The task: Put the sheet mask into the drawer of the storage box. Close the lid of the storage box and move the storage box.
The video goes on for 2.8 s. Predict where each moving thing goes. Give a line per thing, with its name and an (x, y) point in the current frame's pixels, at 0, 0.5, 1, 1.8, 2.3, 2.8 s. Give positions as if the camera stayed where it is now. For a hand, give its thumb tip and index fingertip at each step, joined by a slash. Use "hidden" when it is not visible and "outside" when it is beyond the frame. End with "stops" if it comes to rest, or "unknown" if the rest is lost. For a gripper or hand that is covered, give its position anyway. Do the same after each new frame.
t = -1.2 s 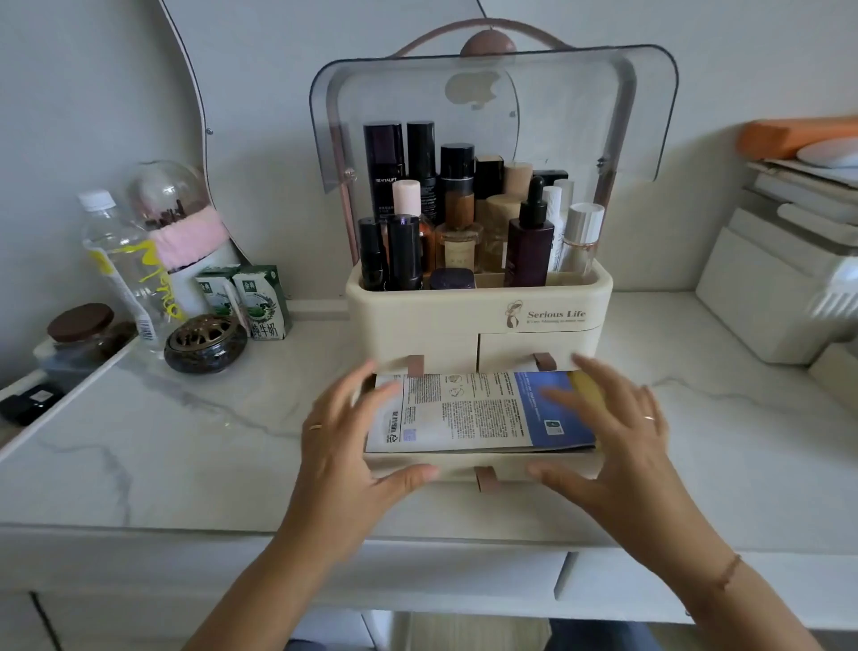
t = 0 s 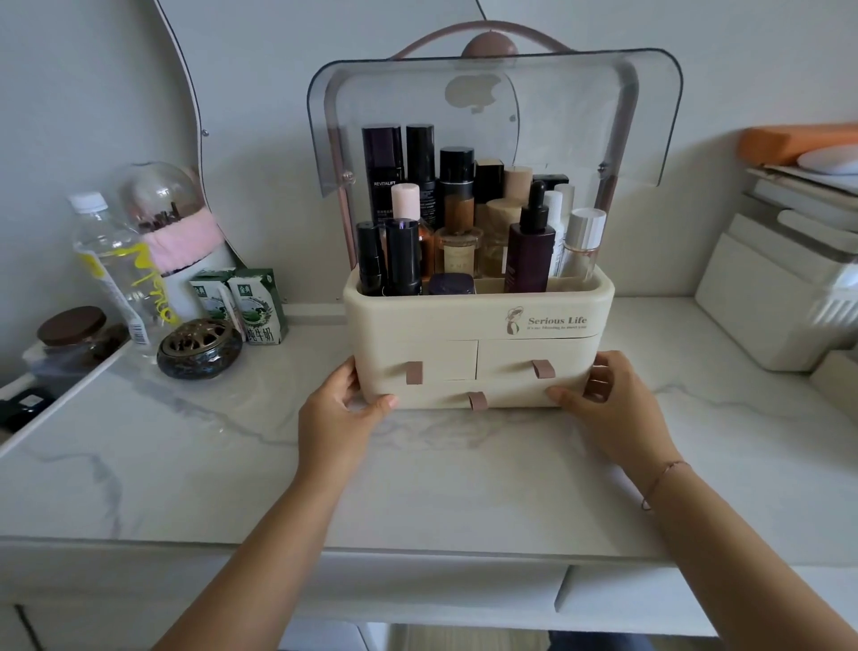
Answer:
cream cosmetics storage box: (477, 317) (477, 317) (477, 317) (513, 315) (638, 306) (649, 292)
clear storage box lid: (493, 111) (485, 114) (478, 194) (510, 197) (647, 191) (656, 183)
wide cream drawer with pink tab: (477, 395) (481, 390) (481, 390) (514, 388) (640, 379) (648, 361)
left hand: (394, 401)/(374, 351) (289, 100)/(302, 102) (342, 253)/(342, 230) (403, 281)/(394, 253) (573, 312)/(519, 255) (596, 304)/(544, 257)
right hand: (548, 388)/(578, 364) (625, 117)/(671, 64) (591, 273)/(610, 219) (599, 285)/(623, 238) (699, 333)/(734, 295) (700, 319)/(732, 311)

